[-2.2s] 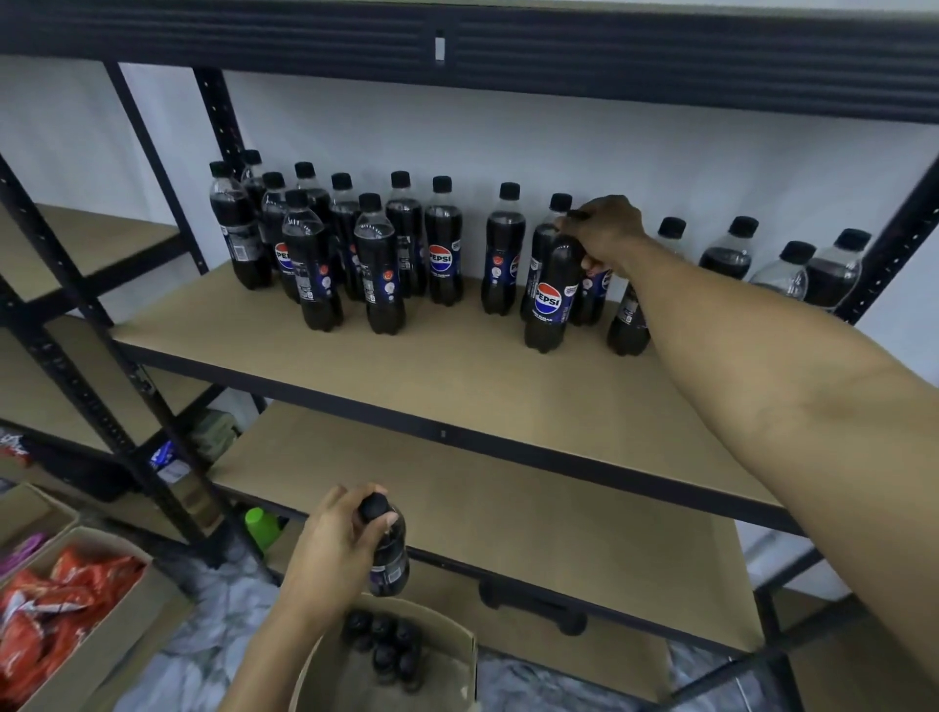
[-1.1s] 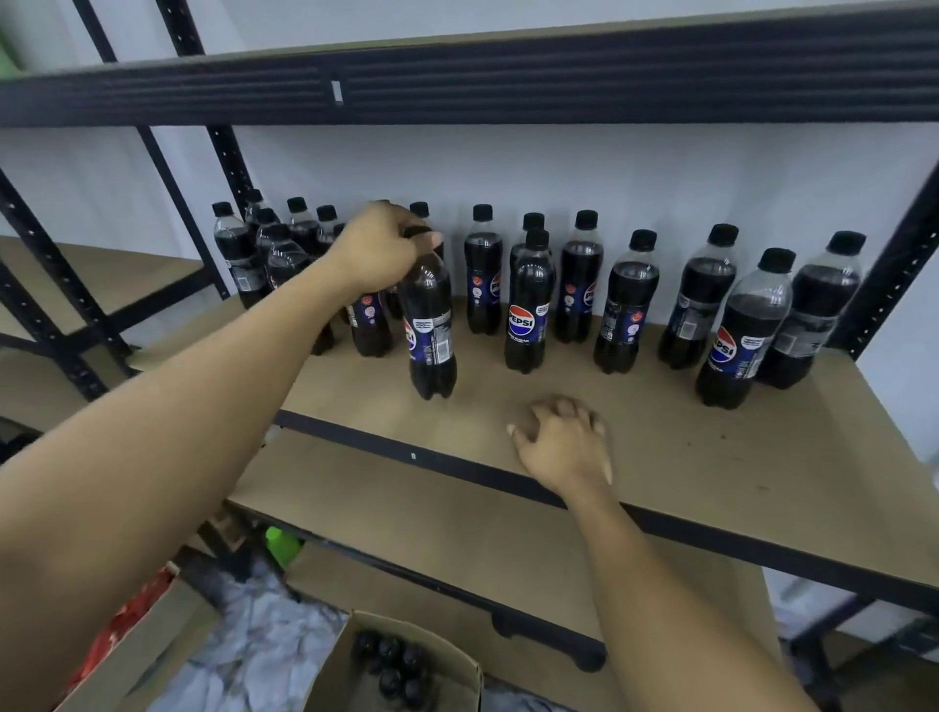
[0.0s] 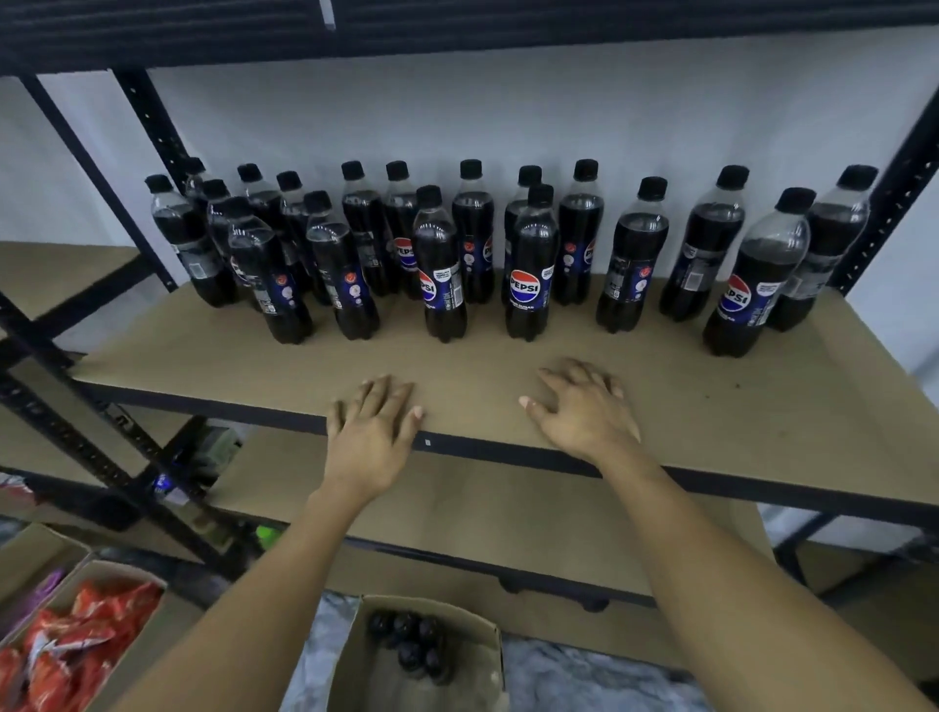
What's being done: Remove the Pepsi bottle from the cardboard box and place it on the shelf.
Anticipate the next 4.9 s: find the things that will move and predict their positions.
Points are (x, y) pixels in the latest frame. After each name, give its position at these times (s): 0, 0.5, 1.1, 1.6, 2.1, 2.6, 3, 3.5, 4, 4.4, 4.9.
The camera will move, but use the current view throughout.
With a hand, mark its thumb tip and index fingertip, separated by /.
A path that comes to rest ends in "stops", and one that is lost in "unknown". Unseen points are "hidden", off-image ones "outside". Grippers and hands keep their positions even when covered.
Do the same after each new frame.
Pepsi bottle: (437, 664) (437, 664) (437, 664) (429, 664) (419, 665) (390, 660) (474, 527) (592, 314) (632, 301) (640, 299) (639, 295)
Pepsi bottle: (411, 658) (411, 658) (411, 658) (402, 661) (351, 665) (275, 659) (291, 623) (358, 549) (426, 506) (508, 380) (576, 292)
left hand: (414, 409)/(407, 382) (328, 608)/(329, 575) (395, 674)/(396, 641) (398, 669)/(403, 655) (356, 668)/(358, 653) (296, 638)/(302, 612) (332, 567)/(330, 557) (392, 479)/(385, 478) (460, 428)/(452, 425) (543, 280)/(534, 288) (603, 216)/(578, 228)
right hand: (527, 393)/(542, 366) (418, 593)/(437, 557) (422, 676)/(429, 636) (429, 671)/(428, 654) (411, 672)/(416, 653) (392, 642)/(388, 638) (454, 470)/(476, 450) (582, 220)/(608, 212) (623, 228)/(647, 222) (635, 253)/(677, 235) (637, 397)/(662, 372)

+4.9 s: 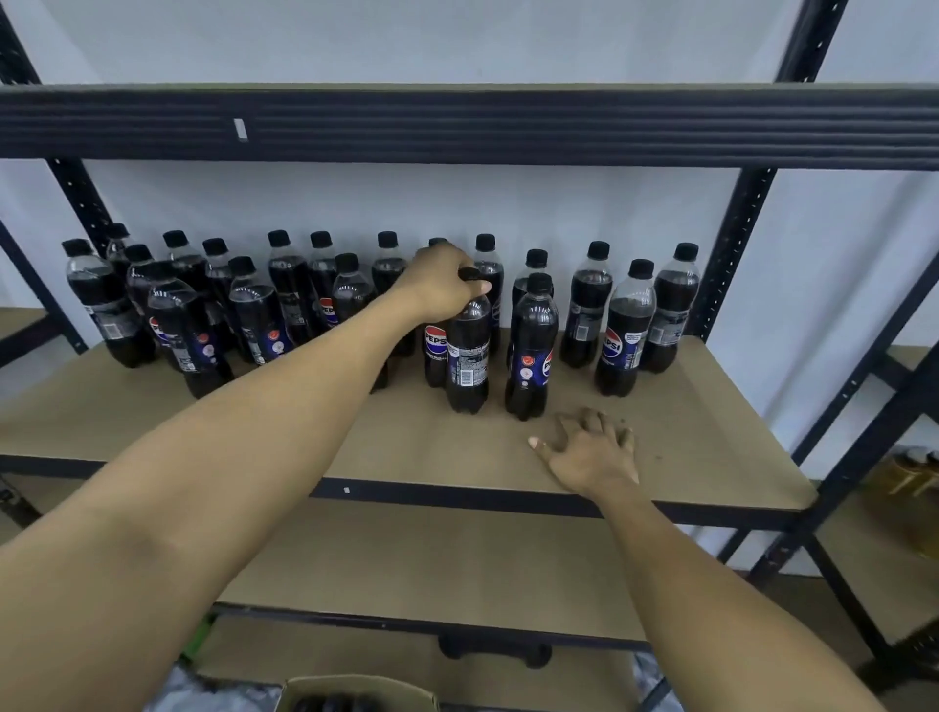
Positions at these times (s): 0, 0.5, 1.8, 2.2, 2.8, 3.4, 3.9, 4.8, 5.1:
Pepsi bottle: outside outside outside outside outside outside (308, 695) (621, 400) (644, 371)
Pepsi bottle: outside outside outside outside outside outside outside (385, 635) (429, 616)
left hand: (489, 283)/(472, 292) (489, 295)/(470, 279) outside outside outside outside (175, 692)/(185, 668) (391, 586)/(391, 572) (440, 564)/(439, 549)
right hand: (535, 436)/(560, 413) (533, 433)/(558, 412) outside/(362, 700) outside/(352, 700) outside outside/(329, 708) (276, 675)/(298, 651) (620, 333)/(636, 327) (644, 318)/(662, 316)

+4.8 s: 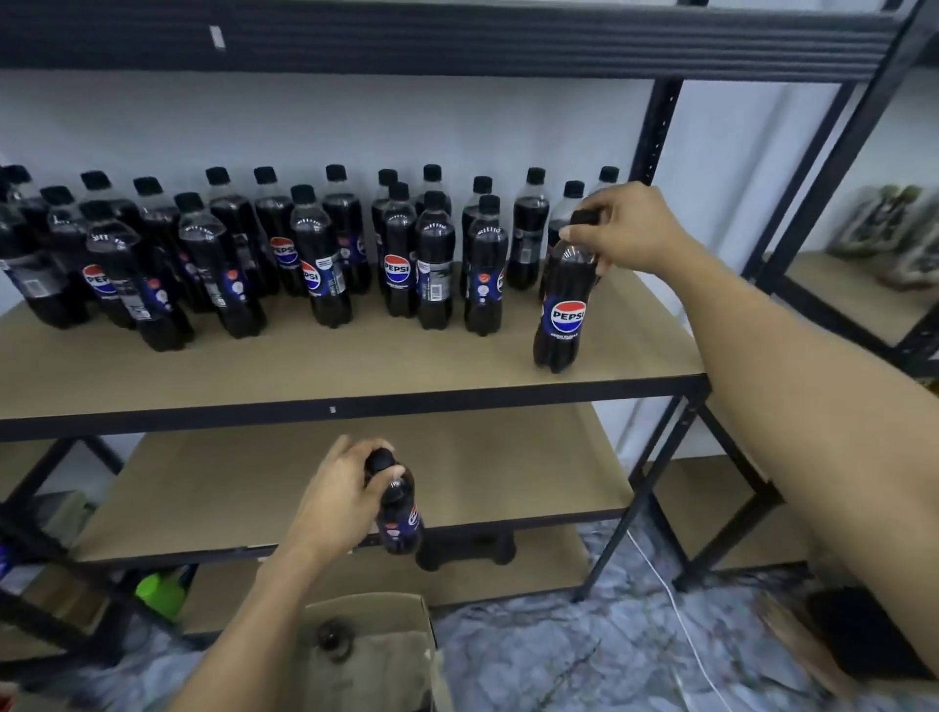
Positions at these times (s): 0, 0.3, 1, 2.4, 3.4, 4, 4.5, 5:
Pepsi bottle: (566, 297) (583, 277) stops
Pepsi bottle: (395, 506) (434, 481) (503, 330) (539, 276) (530, 276) stops
Pepsi bottle: (335, 640) (335, 640) (335, 640) (335, 640) (335, 640) (335, 640) (332, 641) (326, 657)
left hand: (396, 464)/(394, 455) (436, 438)/(434, 428) (517, 254)/(502, 266) (561, 224)/(538, 208) (359, 506)/(352, 476) (293, 676)/(296, 665) (330, 649)/(329, 629) (321, 661)/(321, 648)
right hand: (565, 233)/(576, 229) (580, 227)/(594, 225) (560, 345)/(591, 323) (576, 326)/(592, 316) (443, 490)/(449, 452) outside/(373, 699) outside outside

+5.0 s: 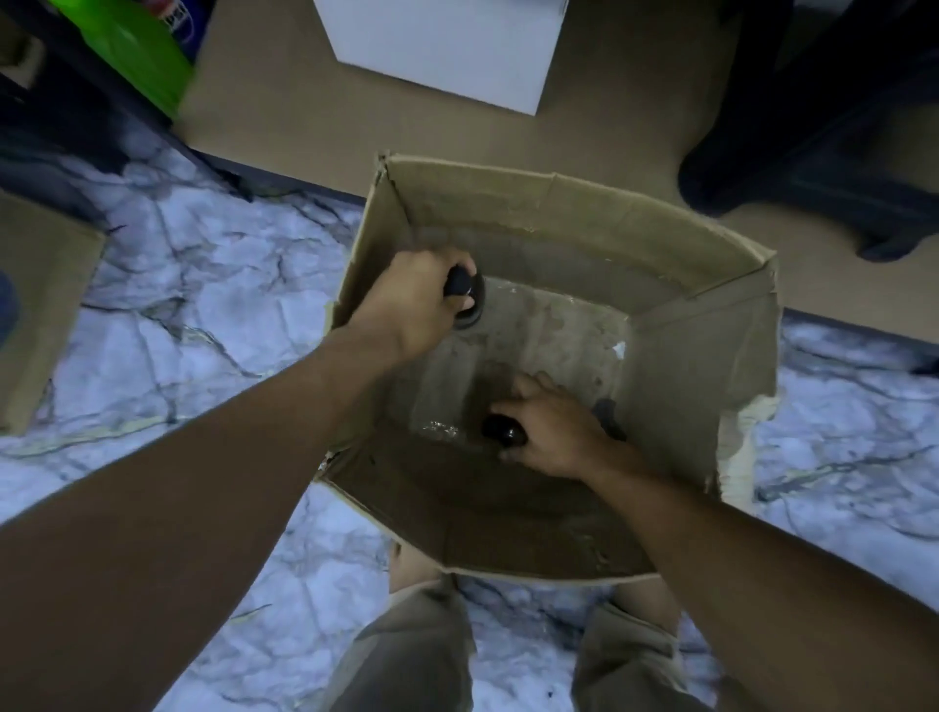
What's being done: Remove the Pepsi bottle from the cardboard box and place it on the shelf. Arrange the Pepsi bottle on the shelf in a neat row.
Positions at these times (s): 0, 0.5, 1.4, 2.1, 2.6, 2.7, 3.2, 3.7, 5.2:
Pepsi bottle: (514, 430) (695, 452) hidden hidden hidden hidden hidden hidden hidden
Pepsi bottle: (462, 294) (438, 336) hidden hidden hidden hidden hidden hidden hidden
left hand: (465, 302)/(468, 277) (463, 357)/(453, 258) unknown
right hand: (501, 453)/(492, 406) (707, 503)/(718, 453) unknown

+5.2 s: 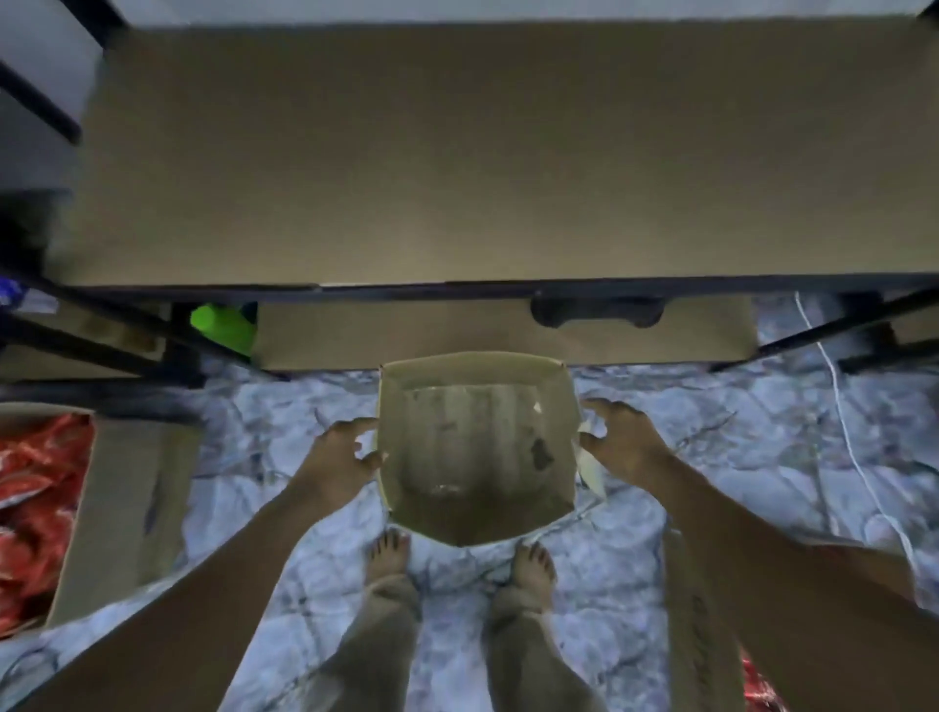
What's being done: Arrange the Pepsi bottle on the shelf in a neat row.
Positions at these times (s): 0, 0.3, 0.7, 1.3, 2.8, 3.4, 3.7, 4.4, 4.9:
open cardboard box: (477, 445) (478, 445) (473, 443) (525, 461) (826, 444) (867, 440) stops
left hand: (383, 453)/(379, 423) (404, 457)/(395, 432) (373, 456)/(392, 417) (413, 452)/(444, 411) (738, 449)/(740, 413) (925, 394)/outside outside unknown
right hand: (579, 435)/(581, 406) (561, 426)/(562, 397) (562, 425)/(558, 391) (635, 460)/(633, 420) (912, 449)/(909, 420) outside outside unknown

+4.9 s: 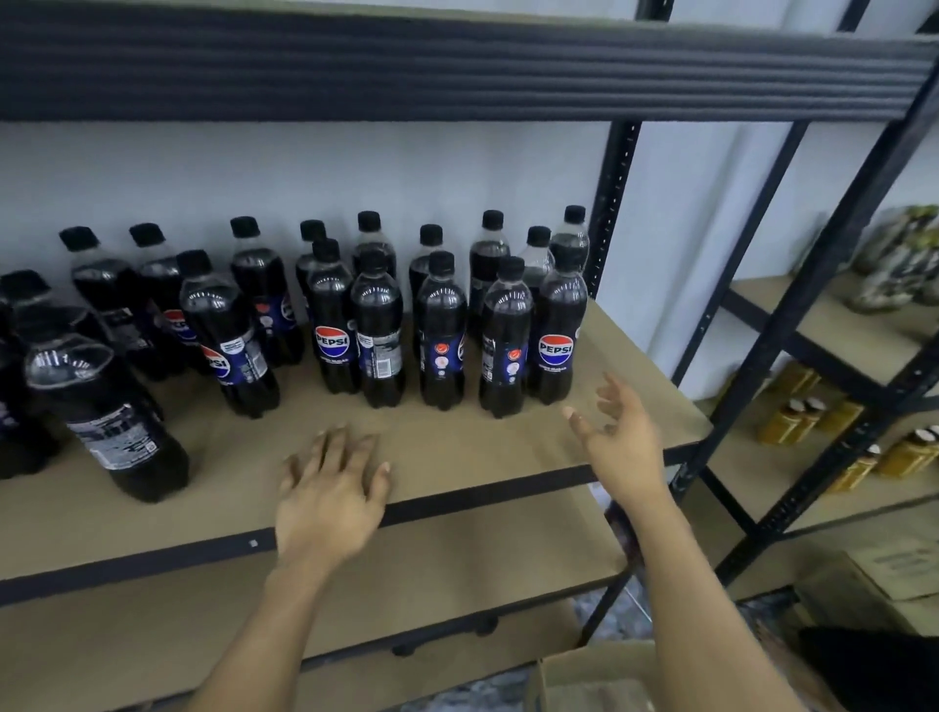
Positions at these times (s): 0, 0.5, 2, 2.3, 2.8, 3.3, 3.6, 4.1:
Pepsi bottle: (558, 329) (557, 329) (431, 374) (407, 357) (415, 347) stops
Pepsi bottle: (534, 267) (534, 267) (534, 267) (534, 267) (533, 294) (548, 315) (541, 344) (369, 400)
left hand: (381, 460)/(371, 429) (453, 451)/(427, 425) (346, 447)/(292, 427) (346, 448)/(294, 426) (348, 447)/(296, 424) (348, 447)/(297, 426) (345, 446)/(301, 436) (380, 447)/(360, 400)
right hand: (566, 409)/(605, 372) (542, 374)/(554, 356) (422, 441)/(434, 400) (397, 423)/(416, 382) (509, 331)/(535, 303) (516, 366)/(534, 347) (506, 399)/(541, 356) (376, 468)/(398, 405)

